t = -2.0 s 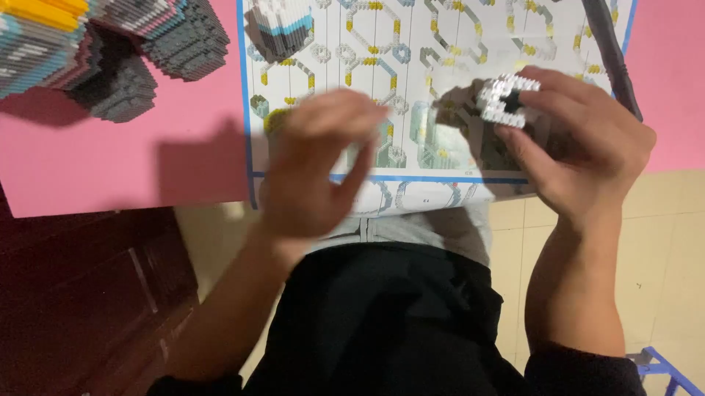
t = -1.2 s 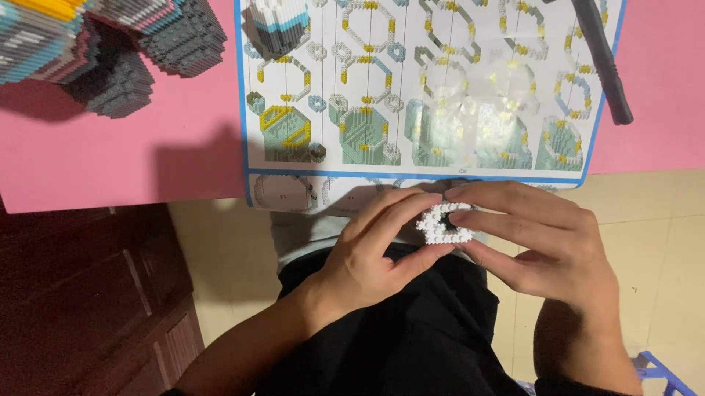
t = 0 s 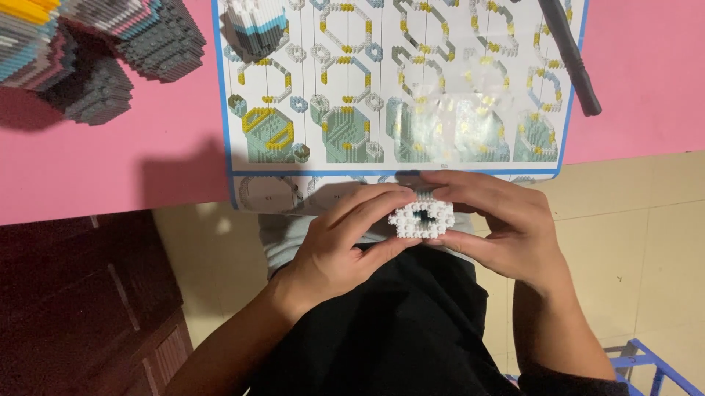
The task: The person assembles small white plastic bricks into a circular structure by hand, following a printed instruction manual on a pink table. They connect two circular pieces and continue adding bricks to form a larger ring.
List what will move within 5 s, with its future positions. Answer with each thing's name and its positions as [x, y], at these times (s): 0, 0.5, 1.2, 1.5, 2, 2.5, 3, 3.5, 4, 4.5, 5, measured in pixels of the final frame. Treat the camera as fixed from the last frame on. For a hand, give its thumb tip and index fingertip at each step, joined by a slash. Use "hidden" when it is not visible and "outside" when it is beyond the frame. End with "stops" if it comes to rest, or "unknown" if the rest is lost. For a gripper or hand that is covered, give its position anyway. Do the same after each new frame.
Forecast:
white, blue and grey brick cylinder: [421, 217] [423, 212] [425, 220] [425, 218] [432, 223] [433, 223] [452, 222] [479, 207] [431, 184] [461, 234] [482, 256]
left hand: [412, 239]/[410, 199] [403, 229]/[405, 206] [420, 257]/[404, 214] [421, 242]/[416, 187] [432, 251]/[406, 184] [430, 258]/[415, 180] [447, 256]/[438, 185] [469, 242]/[461, 172] [405, 197]/[409, 140] [457, 278]/[463, 228] [468, 305]/[486, 280]
right hand: [432, 238]/[436, 197] [445, 230]/[432, 185] [442, 248]/[443, 197] [444, 244]/[446, 193] [442, 257]/[450, 197] [444, 256]/[451, 198] [463, 254]/[469, 194] [506, 241]/[494, 164] [413, 207]/[462, 139] [459, 267]/[486, 178] [456, 280]/[490, 215]

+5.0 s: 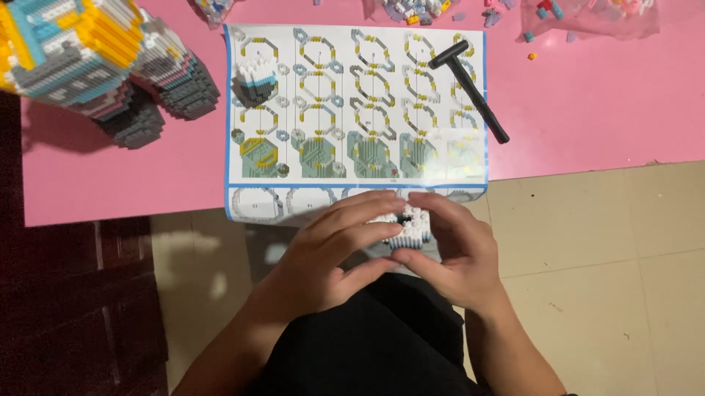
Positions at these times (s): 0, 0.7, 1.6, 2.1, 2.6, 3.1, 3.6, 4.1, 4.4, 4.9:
white, blue and grey brick cylinder: [408, 225] [400, 108] [393, 112] [397, 102] [393, 104] [395, 107] [399, 106] [399, 110] [400, 111] [392, 103]
white, blue and grey brick cylinder: [256, 78] [256, 78] [319, 109] [287, 110] stops
left hand: [398, 263]/[399, 229] [252, 145]/[242, 165] [340, 120]/[301, 83] [306, 115]/[268, 86] [309, 112]/[269, 76] [309, 112]/[264, 78] [308, 113]/[268, 78] [309, 117]/[270, 87] [311, 119]/[271, 88] [306, 112]/[267, 85]
right hand: [397, 256]/[416, 200] [400, 126]/[402, 88] [384, 132]/[405, 88] [376, 121]/[403, 75] [381, 127]/[407, 84] [382, 130]/[404, 78] [379, 121]/[412, 82] [374, 133]/[413, 86] [372, 133]/[411, 89] [375, 121]/[396, 82]

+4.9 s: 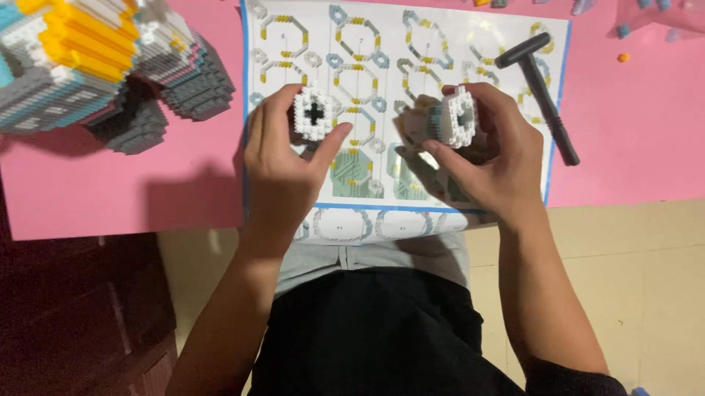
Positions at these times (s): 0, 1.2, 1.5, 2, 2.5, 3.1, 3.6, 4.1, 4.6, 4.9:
white, blue and grey brick cylinder: [453, 119] [469, 133] [472, 130] [489, 119] [488, 119] [483, 116] [480, 119] [474, 119] [461, 128] [460, 131]
white, blue and grey brick cylinder: [314, 113] [307, 101] [298, 99] [296, 74] [290, 84] [288, 83] [288, 77] [286, 81] [308, 92] [308, 92]
left hand: [345, 124]/[301, 92] [318, 117]/[295, 83] [308, 109]/[286, 84] [315, 79]/[284, 55] [304, 80]/[300, 73] [298, 100]/[267, 71] [296, 99]/[269, 72] [294, 102]/[268, 70] [266, 136]/[268, 112] [323, 137]/[325, 104]
right hand: [427, 138]/[462, 93] [450, 154]/[461, 108] [445, 151]/[470, 106] [455, 134]/[493, 91] [449, 135]/[496, 92] [445, 134]/[491, 91] [445, 134]/[487, 92] [441, 136]/[476, 89] [429, 141]/[469, 102] [425, 150]/[469, 106]

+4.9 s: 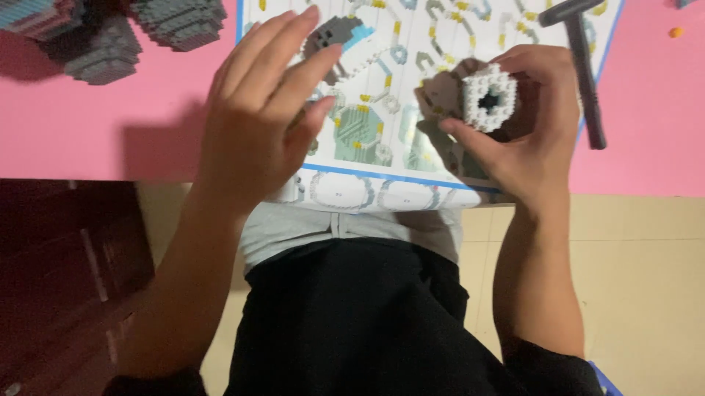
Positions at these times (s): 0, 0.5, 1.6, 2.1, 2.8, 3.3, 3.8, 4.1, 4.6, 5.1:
white, blue and grey brick cylinder: [489, 98] [485, 101] [479, 111] [479, 112] [476, 123] [487, 112] outside outside outside outside
white, blue and grey brick cylinder: [344, 46] [285, 10] outside stops
left hand: [329, 89]/[336, 47] [285, 15]/outside [466, 115]/[461, 102] [466, 118]/[460, 104] [461, 119]/[454, 115] [464, 105]/[460, 107] outside outside outside outside
right hand: [444, 116]/[505, 69] [437, 124]/[503, 71] [440, 120]/[490, 85] [441, 125]/[489, 89] [449, 121]/[476, 80] [455, 119]/[481, 62] outside outside outside outside

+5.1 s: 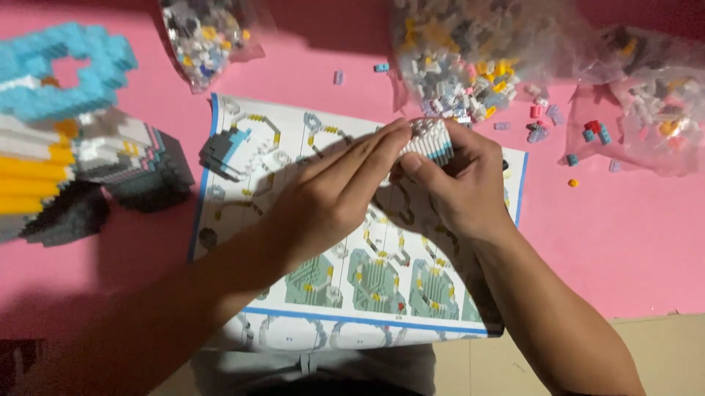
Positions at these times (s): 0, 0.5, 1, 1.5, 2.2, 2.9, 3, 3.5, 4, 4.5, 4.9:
white, blue and grey brick cylinder: [427, 143] [424, 146] [454, 178] hidden hidden hidden hidden hidden hidden hidden hidden
thin white brick ring: hidden [383, 114] [411, 174] [402, 166] [386, 170] [380, 189] stops
left hand: [379, 149]/[403, 130] [358, 130]/[369, 98] [382, 172]/[409, 145] [368, 161]/[393, 123] [370, 149]/[383, 136] [365, 172]/[353, 206] [366, 173]/[358, 206] [369, 175]/[356, 209] [364, 166]/[379, 162] [362, 172]/[365, 202] [360, 178]/[360, 204]
right hand: [406, 154]/[405, 142] [409, 166]/[414, 124] [464, 171]/[465, 139] [427, 173]/[414, 150] [394, 206]/[399, 185] [398, 196]/[397, 192] [400, 192]/[398, 189] [395, 200]/[395, 190] [409, 188]/[401, 184] [408, 186]/[395, 172] [409, 186]/[395, 174]

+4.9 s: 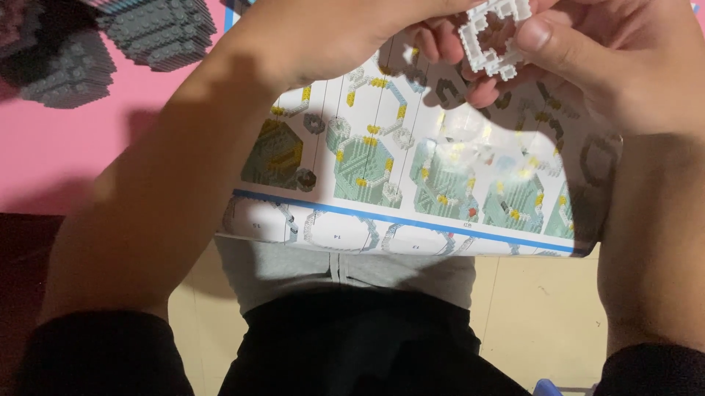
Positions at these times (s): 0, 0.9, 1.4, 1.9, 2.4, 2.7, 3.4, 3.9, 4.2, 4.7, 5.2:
thin white brick ring: [495, 37] [493, 30] [494, 25] [490, 26] [494, 25] [503, 12] outside [510, 6] [496, 28] [484, 39] [483, 38]
left hand: outside/[452, 62] outside/[468, 36] outside/[440, 58] outside/[480, 12] outside outside outside outside outside/[487, 9] [486, 6]/[430, 69] [484, 4]/[426, 67]
right hand: [525, 40]/[503, 23] [524, 34]/[499, 17] [522, 32]/[501, 27] [513, 39]/[509, 36] [517, 33]/[515, 36] [529, 22]/[519, 24] [537, 26]/[529, 17] [528, 34]/[524, 24] [541, 6]/[518, 12] [519, 19]/[506, 3] [518, 19]/[503, 9]

